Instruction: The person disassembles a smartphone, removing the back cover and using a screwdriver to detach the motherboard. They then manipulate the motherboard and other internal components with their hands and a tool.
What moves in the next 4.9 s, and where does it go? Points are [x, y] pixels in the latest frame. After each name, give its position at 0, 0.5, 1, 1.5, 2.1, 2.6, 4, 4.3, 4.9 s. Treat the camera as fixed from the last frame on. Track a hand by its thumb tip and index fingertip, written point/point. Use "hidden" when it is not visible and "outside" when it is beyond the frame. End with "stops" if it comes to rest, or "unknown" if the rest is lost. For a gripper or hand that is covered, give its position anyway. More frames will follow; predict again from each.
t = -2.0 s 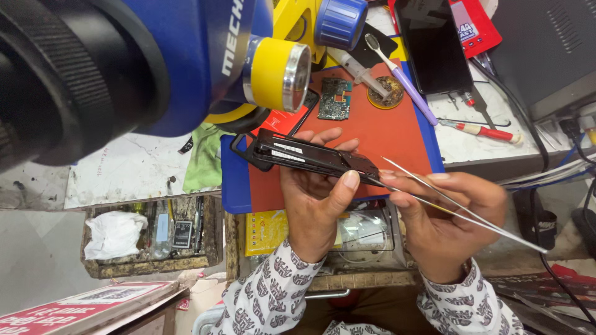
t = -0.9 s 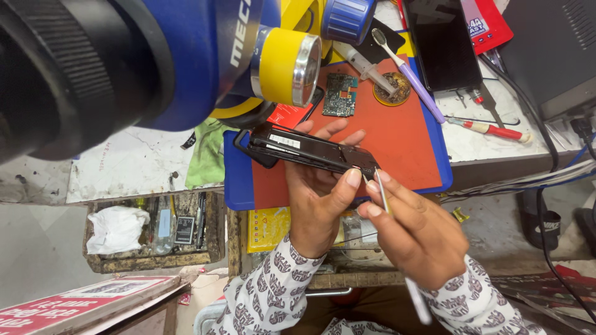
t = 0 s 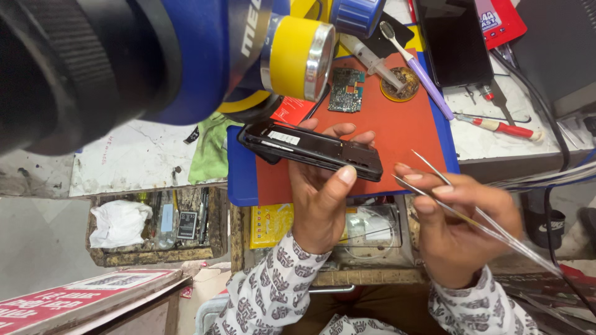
smartphone body with blue motherboard: [314, 152] [327, 153] [319, 158] [321, 163] [329, 172] [325, 199] [401, 200] [433, 158] [393, 176]
black phone midframe: [315, 145] [327, 148] [320, 152] [326, 150] [384, 90] [329, 116] [329, 116] [329, 116] [295, 128]
metal tweezers: [480, 221] [470, 238] [371, 249] [476, 212] [460, 152] [450, 112] [484, 117] stops
black phone back cover: [277, 126] [277, 126] [277, 126] [277, 126] [277, 126] [277, 126] [277, 126] [277, 126] [250, 142]
left hand: [351, 171]/[317, 118] [341, 176]/[340, 121] [352, 180]/[341, 119] [384, 191]/[354, 124] [375, 186]/[358, 136] [369, 216]/[355, 157] [415, 288]/[417, 208] [329, 199]/[342, 178] [280, 153]/[273, 141]
right hand: [411, 200]/[433, 191] [399, 198]/[419, 196] [361, 224]/[358, 220] [454, 166]/[462, 145] [436, 113]/[433, 125] [407, 121]/[425, 97] [447, 167]/[470, 122] [430, 106]/[423, 81] [355, 174]/[337, 124]

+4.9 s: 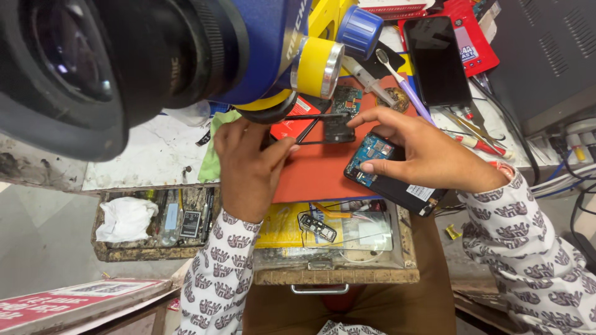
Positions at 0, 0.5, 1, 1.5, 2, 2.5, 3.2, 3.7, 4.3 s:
smartphone body with blue motherboard: [396, 174] [382, 168] [387, 167] [380, 170] [375, 166] [367, 182] stops
black phone midframe: [312, 129] [305, 115] [299, 127] stops
left hand: [297, 151]/[291, 140] [282, 139]/[281, 127] [359, 197]/[346, 130] [361, 203]/[356, 118] [348, 161]/[319, 114] [369, 179]/[355, 125] stops
right hand: [363, 171]/[348, 128] [350, 169]/[331, 106] [377, 203]/[378, 136] [382, 202]/[381, 137] [368, 204]/[398, 143] [371, 194]/[399, 166] [375, 169]/[401, 166] [372, 174]/[386, 182] [394, 171]/[420, 162]

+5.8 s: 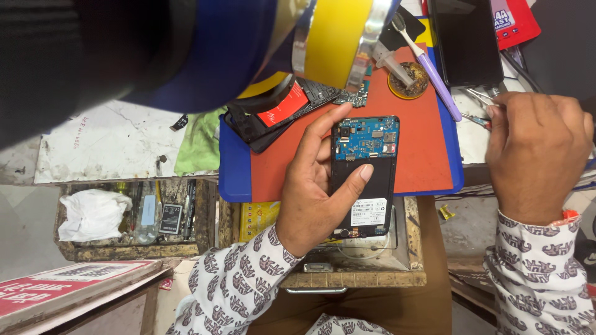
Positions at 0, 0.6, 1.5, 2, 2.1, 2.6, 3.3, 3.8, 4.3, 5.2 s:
smartphone body with blue motherboard: [364, 177] [368, 177] [375, 179] [376, 182] [371, 186] [371, 187] [366, 187] [366, 188] [368, 195] [375, 197]
metal tweezers: [484, 98] [531, 112] [473, 178] [464, 191] [459, 196] [463, 190] [454, 187] [445, 195] [458, 194] [446, 204]
left hand: [369, 171]/[347, 105] [371, 173]/[345, 103] [378, 182]/[347, 116] [377, 184]/[347, 110] [375, 181]/[345, 111] [373, 179]/[359, 119] [371, 176]/[351, 112] [367, 176]/[349, 112] [368, 181]/[361, 113] [372, 187]/[371, 120]
right hand: [506, 127]/[508, 124] [552, 149]/[550, 133] [482, 175]/[459, 163] [465, 211]/[469, 191] [462, 207]/[469, 193] [451, 198]/[451, 179] [432, 191]/[441, 173] [418, 190]/[432, 178] [428, 196]/[436, 187] [432, 207]/[436, 203]

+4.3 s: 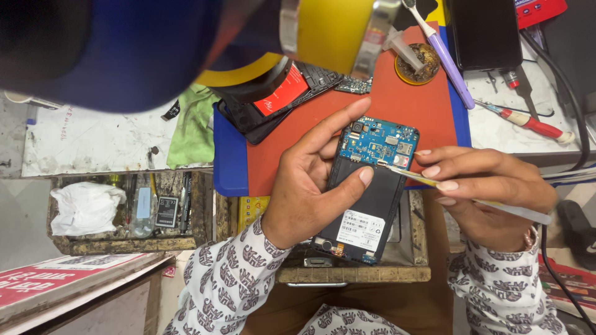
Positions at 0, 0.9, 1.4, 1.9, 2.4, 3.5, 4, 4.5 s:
metal tweezers: [468, 195] [456, 204] [468, 216] [465, 211] [500, 227] [525, 192] [485, 168] [425, 111]
left hand: [369, 175]/[364, 100] [373, 182]/[374, 108] [374, 187]/[380, 117] [372, 185]/[379, 117] [383, 178]/[375, 125] [380, 186]/[380, 121] [382, 188]/[380, 118] [383, 186]/[373, 110]
right hand: [435, 192]/[444, 183] [438, 203]/[443, 200] [449, 228]/[439, 217] [433, 217]/[431, 208] [476, 224]/[482, 210] [543, 178]/[503, 201] [483, 169]/[475, 135] [422, 124]/[419, 91]

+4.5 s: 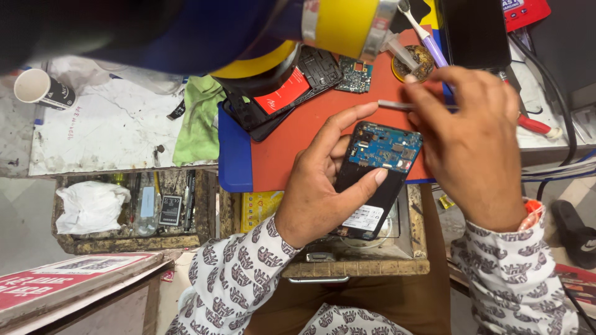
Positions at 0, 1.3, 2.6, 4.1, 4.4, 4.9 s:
smartphone body with blue motherboard: [375, 181] [389, 169] stops
left hand: [382, 178]/[371, 106] [361, 150]/[386, 130] [361, 154]/[386, 129] [361, 167]/[383, 130] stops
right hand: [416, 120]/[414, 89] [395, 203]/[442, 184] [392, 203]/[418, 207] [391, 201]/[407, 199] [391, 207]/[405, 207] [396, 212]/[400, 207]

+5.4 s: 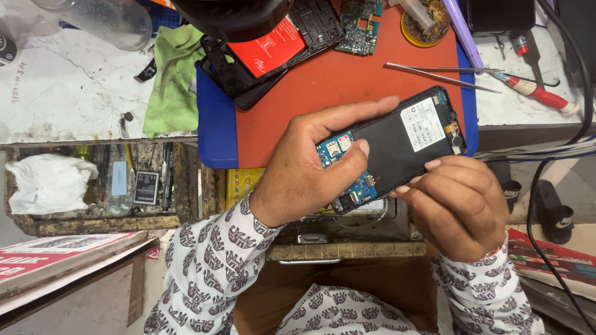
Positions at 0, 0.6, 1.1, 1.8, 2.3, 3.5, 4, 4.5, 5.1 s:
right hand: [400, 186]/[407, 189] [391, 183]/[407, 182] [398, 194]/[407, 181] [392, 187]/[405, 186] [393, 199]/[401, 185] [404, 196]/[397, 186] [396, 185]/[389, 181] [395, 184]/[392, 178] [401, 184]/[395, 180]

